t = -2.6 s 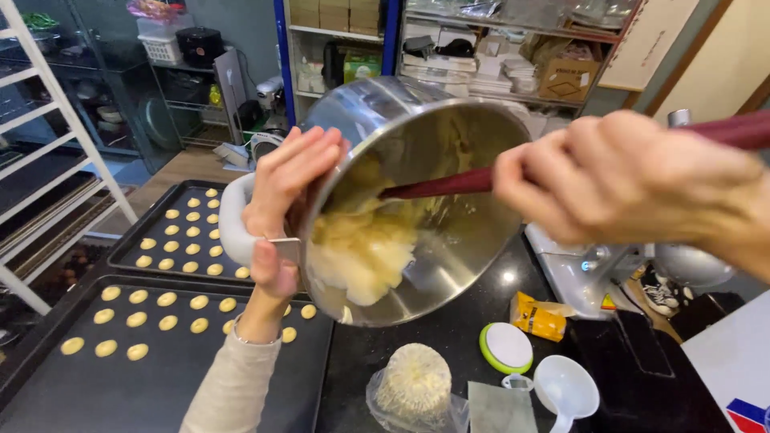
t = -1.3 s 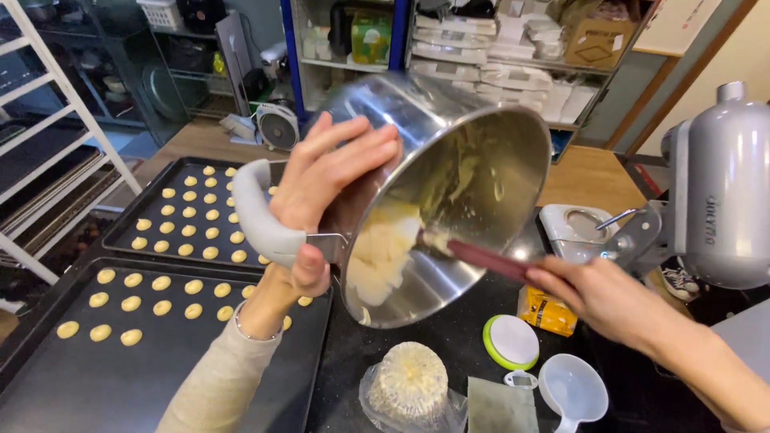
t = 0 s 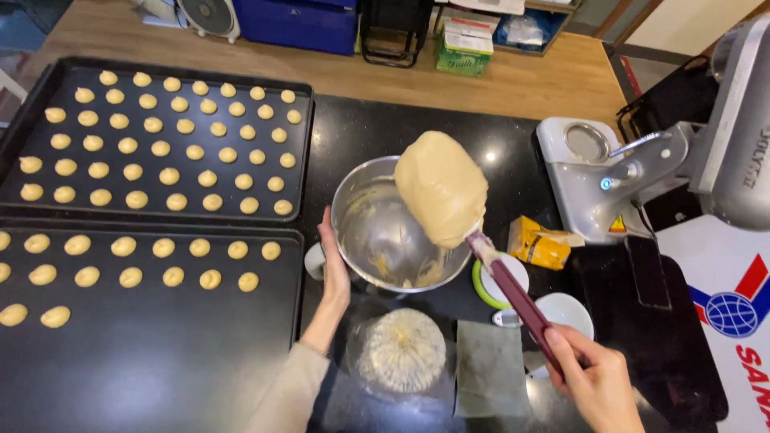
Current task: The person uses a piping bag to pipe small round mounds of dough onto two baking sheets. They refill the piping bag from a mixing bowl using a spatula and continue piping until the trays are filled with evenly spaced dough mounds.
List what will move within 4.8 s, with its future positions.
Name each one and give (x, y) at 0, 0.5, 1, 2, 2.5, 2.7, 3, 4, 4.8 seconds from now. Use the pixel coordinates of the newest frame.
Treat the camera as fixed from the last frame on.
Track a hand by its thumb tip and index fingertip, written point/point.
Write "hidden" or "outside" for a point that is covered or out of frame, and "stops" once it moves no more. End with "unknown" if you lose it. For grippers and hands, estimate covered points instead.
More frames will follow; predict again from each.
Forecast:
spatula with maroon handle: (493, 267) (483, 301) (491, 344) (567, 378) (568, 348) (568, 337) (569, 314) (477, 248) (477, 248)
clear plastic piping bag: (401, 352) (405, 348) (406, 363) (369, 338) (353, 373) (343, 355) (328, 370) (358, 374) (389, 378)
left hand: (320, 236)/(330, 217) (414, 376)/(369, 318) (427, 396)/(402, 375) (410, 376)/(358, 329) (394, 392)/(359, 369) (381, 386)/(340, 340) (359, 390)/(317, 355) (296, 337)/(337, 329) (315, 318)/(347, 309)
right hand: (551, 336)/(536, 351) (545, 387)/(532, 403) outside/(543, 432) (500, 311)/(491, 292) unknown

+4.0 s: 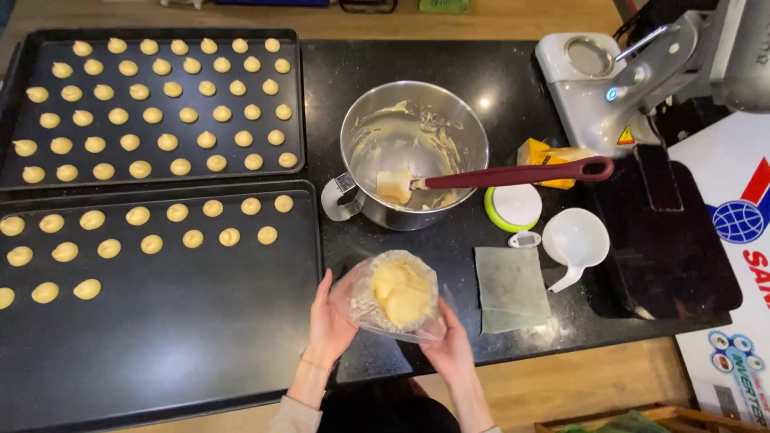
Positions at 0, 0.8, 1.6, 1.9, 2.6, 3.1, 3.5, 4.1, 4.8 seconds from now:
clear plastic piping bag: (397, 295) (423, 265) (466, 178) (403, 230) (114, 217) (100, 245) (127, 267) (137, 277) (137, 277)
left hand: (331, 271)/(367, 263) (349, 246)/(378, 235) (400, 166)/(378, 114) (506, 158)/(462, 138) (116, 60)/(97, 62) (87, 271)/(67, 230) (190, 317)/(228, 309) (121, 279)/(178, 268) (125, 280)/(176, 270)
right hand: (441, 301)/(428, 288) (509, 273)/(468, 250) outside (385, 224)/(367, 221) (17, 170)/outside (96, 222)/(114, 214) (129, 257)/(139, 273) (118, 262)/(133, 277) (113, 260)/(129, 278)

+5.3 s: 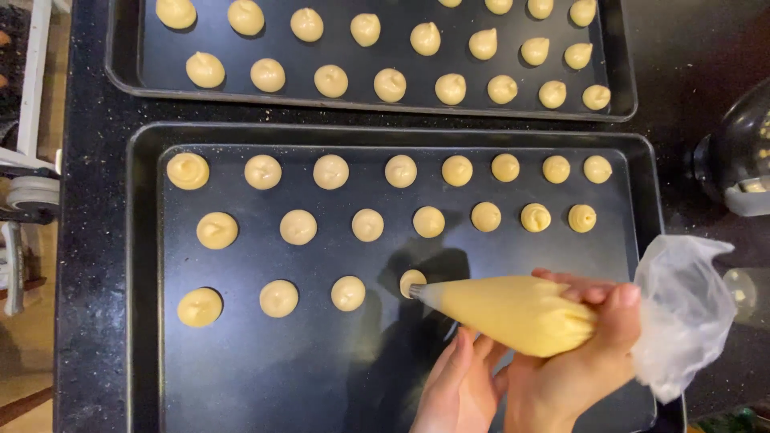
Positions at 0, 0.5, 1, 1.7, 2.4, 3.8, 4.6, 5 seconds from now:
clear plastic piping bag: (547, 315) (569, 302) (591, 319) (599, 325) (620, 306) (653, 318) (728, 307) (694, 312)
left hand: (463, 331)/(502, 290) (490, 333)/(512, 292) (514, 313)/(555, 297) (517, 316)/(563, 299) (561, 326)/(573, 286) (571, 311)/(612, 295) (664, 321)/(660, 280) (611, 304)/(651, 298)
right hand: (628, 297)/(583, 309) (656, 282)/(617, 294) (674, 312)/(614, 323) (688, 320)/(627, 337) (710, 293)/(660, 303) (763, 307)/(699, 317) outside outside/(743, 310)

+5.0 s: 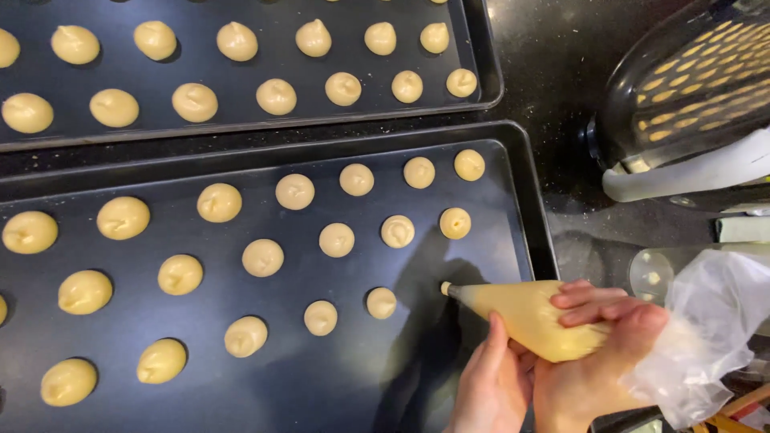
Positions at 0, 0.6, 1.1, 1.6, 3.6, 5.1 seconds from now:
clear plastic piping bag: (568, 322) (577, 330) (586, 304) (650, 312) (623, 371) outside
left hand: (493, 317)/(543, 301) (498, 324)/(546, 308) (515, 328)/(539, 289) (572, 313)/(597, 287) (626, 369)/(642, 300) outside
right hand: (660, 319)/(606, 321) (683, 326)/(621, 327) (701, 290)/(644, 295) outside/(738, 312) (617, 326)/(642, 292) outside

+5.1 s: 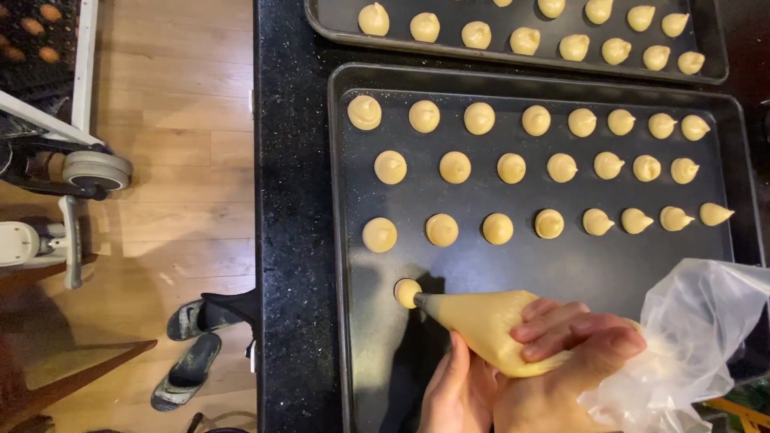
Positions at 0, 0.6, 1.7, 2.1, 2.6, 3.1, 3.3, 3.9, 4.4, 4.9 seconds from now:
clear plastic piping bag: (529, 334) (535, 313) (599, 333) (602, 322) (627, 313) (640, 317) (649, 323) (662, 315) (696, 304) (698, 307)
left hand: (454, 333)/(516, 307) (479, 346)/(501, 294) (530, 328)/(582, 306) (525, 329)/(562, 298) (566, 344)/(571, 289) (574, 316)/(622, 298) (577, 320)/(621, 308) (589, 325)/(623, 303) (647, 322)/(647, 280) (627, 313)/(660, 299)
right hand: (637, 353)/(572, 333) (648, 309)/(595, 301) (747, 348)/(664, 330) (762, 322)/(690, 310) outside/(724, 303) outside/(715, 314) outside/(728, 320) outside/(754, 303) outside outside

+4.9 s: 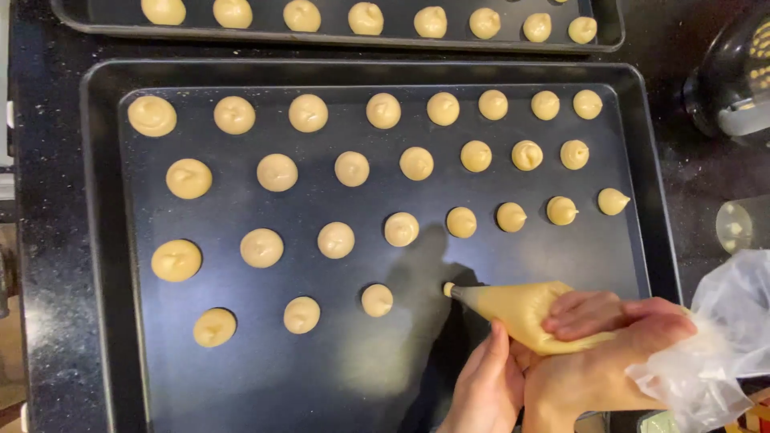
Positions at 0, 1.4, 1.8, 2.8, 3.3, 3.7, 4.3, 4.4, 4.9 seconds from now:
clear plastic piping bag: (553, 318) (622, 304) (608, 300) (616, 288) (630, 269) outside outside outside outside
left hand: (496, 324)/(541, 304) (556, 334)/(574, 285) (548, 310)/(588, 295) (570, 317)/(590, 284) (587, 323)/(596, 281) (744, 388)/(693, 300) unknown
right hand: (694, 334)/(628, 310) outside/(743, 288) (766, 294)/(703, 286) outside/(709, 256) (768, 230)/(698, 238) outside unknown

